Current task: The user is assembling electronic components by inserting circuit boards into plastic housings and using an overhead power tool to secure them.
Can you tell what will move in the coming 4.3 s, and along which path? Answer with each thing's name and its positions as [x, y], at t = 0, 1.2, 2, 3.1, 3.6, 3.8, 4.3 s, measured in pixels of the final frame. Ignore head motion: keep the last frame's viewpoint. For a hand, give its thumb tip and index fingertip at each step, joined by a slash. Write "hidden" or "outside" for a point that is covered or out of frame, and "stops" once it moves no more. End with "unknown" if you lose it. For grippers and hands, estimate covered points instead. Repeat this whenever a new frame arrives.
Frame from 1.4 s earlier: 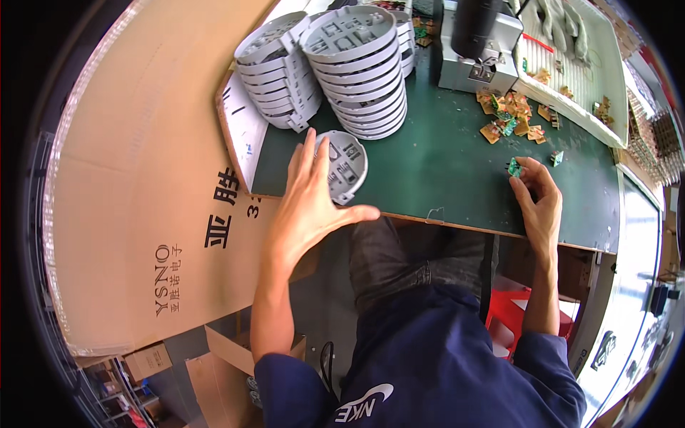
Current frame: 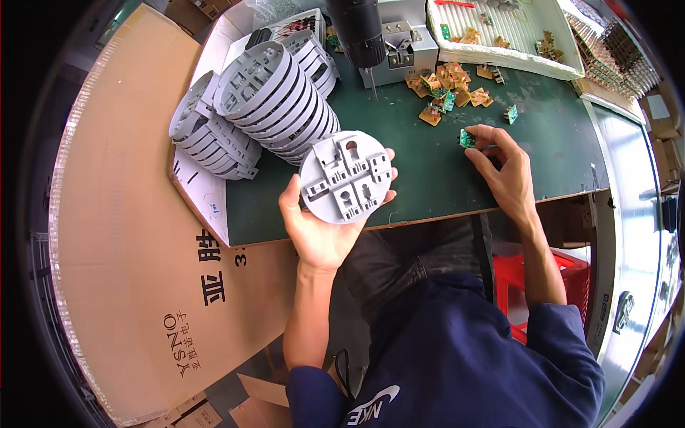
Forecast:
round gray plastic housing: [346, 177] [400, 154] stops
small green and tan circuit board: [468, 138] [447, 146] [443, 168] [383, 132] stops
black electric screwdriver: [358, 28] [358, 28] [358, 28] [358, 28] [355, 26] [374, 10] outside
left hand: [288, 172]/[350, 136] [424, 161]/[418, 141] [425, 177]/[423, 162] [423, 180]/[379, 133] [423, 183]/[375, 135] stops
right hand: [470, 151]/[469, 128] [449, 159]/[437, 133] [444, 184]/[431, 156] [400, 137]/[386, 115] outside outside outside

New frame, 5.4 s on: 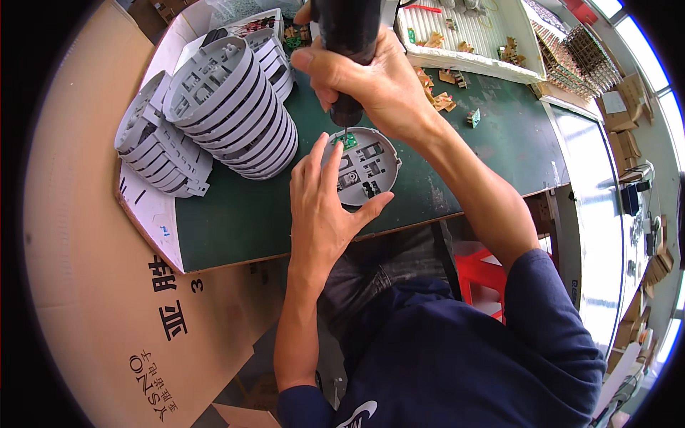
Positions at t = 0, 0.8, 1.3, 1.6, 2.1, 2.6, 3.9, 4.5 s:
round gray plastic housing: [361, 166] [360, 167] [360, 167] [370, 167] [593, 185] [605, 265] stops
round gray plastic housing: [209, 80] [209, 80] [218, 70] [177, 30] [350, 158] [347, 163] [369, 157] [372, 170]
small green and tan circuit board: [473, 118] [473, 118] [473, 118] [473, 118] [473, 118] [473, 118] [397, 105] [438, 126]
black electric screwdriver: [347, 43] [346, 19] outside stops
left hand: [386, 197]/[338, 143] [359, 190]/[325, 145] [216, 123]/[218, 35] [203, 81]/outside [371, 191]/[340, 115] [355, 217]/[342, 120] [370, 235]/[343, 168] [398, 212]/[360, 129]
right hand: [291, 57]/[292, 37] [294, 41]/[297, 8] [358, 180]/[351, 109] [373, 202]/[359, 170] [603, 182]/[604, 180] [477, 124]/[486, 95] [392, 115]/[388, 97] [435, 138]/[426, 110]

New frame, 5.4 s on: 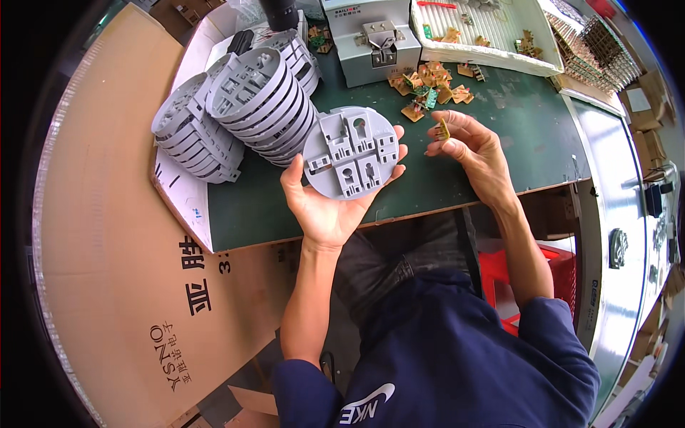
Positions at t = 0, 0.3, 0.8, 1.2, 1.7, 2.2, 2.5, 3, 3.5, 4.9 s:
round gray plastic housing: [350, 153] [352, 155] [364, 179] [264, 371] hidden hidden hidden hidden hidden hidden
round gray plastic housing: [245, 83] [245, 83] [245, 83] [245, 83] [245, 83] [253, 80] [251, 74] [263, 114] [368, 175] [332, 177]
small green and tan circuit board: [441, 131] [438, 138] [443, 124] [464, 120] [450, 131] [448, 135] [448, 137] [448, 141] [401, 147] [432, 169]
left hand: [283, 152]/[361, 112] [289, 154]/[364, 115] [325, 205]/[364, 151] [256, 390]/[253, 359] [247, 406]/[246, 356] [264, 118]/[251, 38] [265, 111]/[246, 34] [282, 168]/[260, 42] [359, 217]/[370, 123] [274, 201]/[332, 122]
right hand: [441, 142]/[432, 120] [436, 152]/[434, 127] [445, 135]/[440, 119] [468, 127]/[458, 115] [453, 137]/[446, 123] [450, 145]/[444, 130] [449, 145]/[445, 131] [449, 149]/[446, 133] [405, 161]/[399, 147] [431, 184]/[430, 156]

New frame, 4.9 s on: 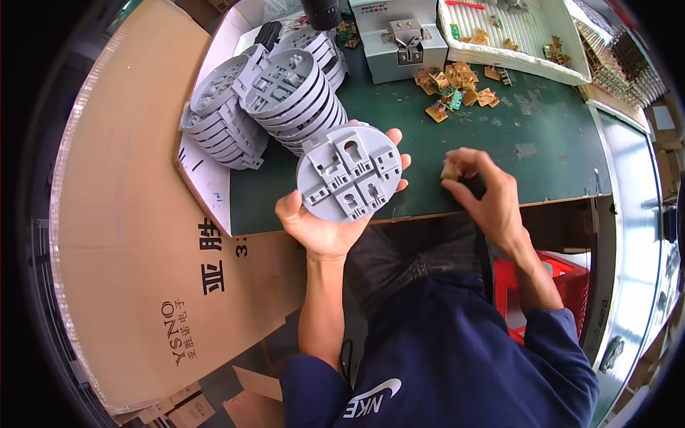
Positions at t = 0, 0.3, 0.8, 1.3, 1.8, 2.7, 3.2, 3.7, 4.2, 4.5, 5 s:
round gray plastic housing: [349, 172] [350, 170] [359, 173] [293, 304] hidden hidden hidden hidden hidden hidden hidden
round gray plastic housing: [223, 83] [223, 83] [223, 83] hidden hidden [230, 83] [231, 69] [396, 157] [409, 152] [385, 156] [383, 159]
small green and tan circuit board: [451, 170] [475, 131] [483, 131] [493, 120] [494, 123] [472, 140] [475, 143] [459, 144] [464, 142] [463, 143] [458, 147]
left hand: [290, 192]/[352, 118] [292, 189]/[364, 120] [312, 193]/[375, 125] [265, 325]/[284, 278] [256, 407]/[255, 382] [250, 85]/[224, 57] [236, 97]/[212, 24] [438, 181]/[379, 123] [422, 190]/[418, 109] [339, 137]/[404, 118] [334, 145]/[401, 120]
right hand: [449, 185]/[450, 157] [482, 133]/[470, 114] [495, 130]/[478, 106] [499, 129]/[484, 112] [496, 127]/[485, 119] [471, 151]/[461, 125] [471, 153]/[467, 127] [459, 159]/[457, 131] [462, 156]/[462, 128] [461, 156]/[462, 134] [457, 161]/[457, 137]

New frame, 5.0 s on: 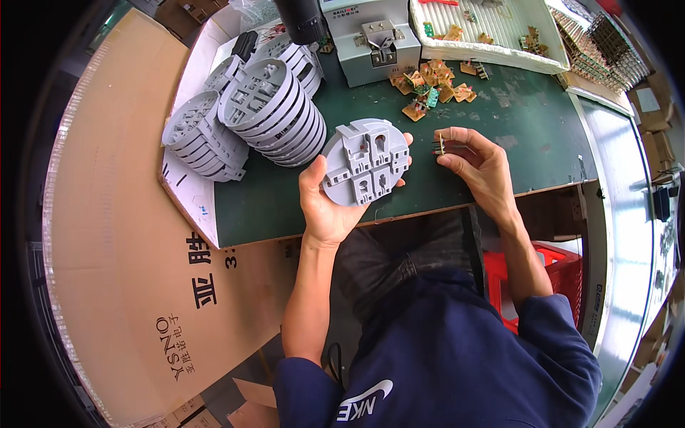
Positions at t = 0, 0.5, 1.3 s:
round gray plastic housing: [365, 162] [332, 200] hidden
small green and tan circuit board: [439, 144] [427, 141] [446, 130]
left hand: [315, 151]/[380, 122] [278, 208]/[353, 153] [253, 408]/[253, 379]
right hand: [439, 159]/[438, 135] [429, 157]/[424, 132] [448, 140]/[441, 121]

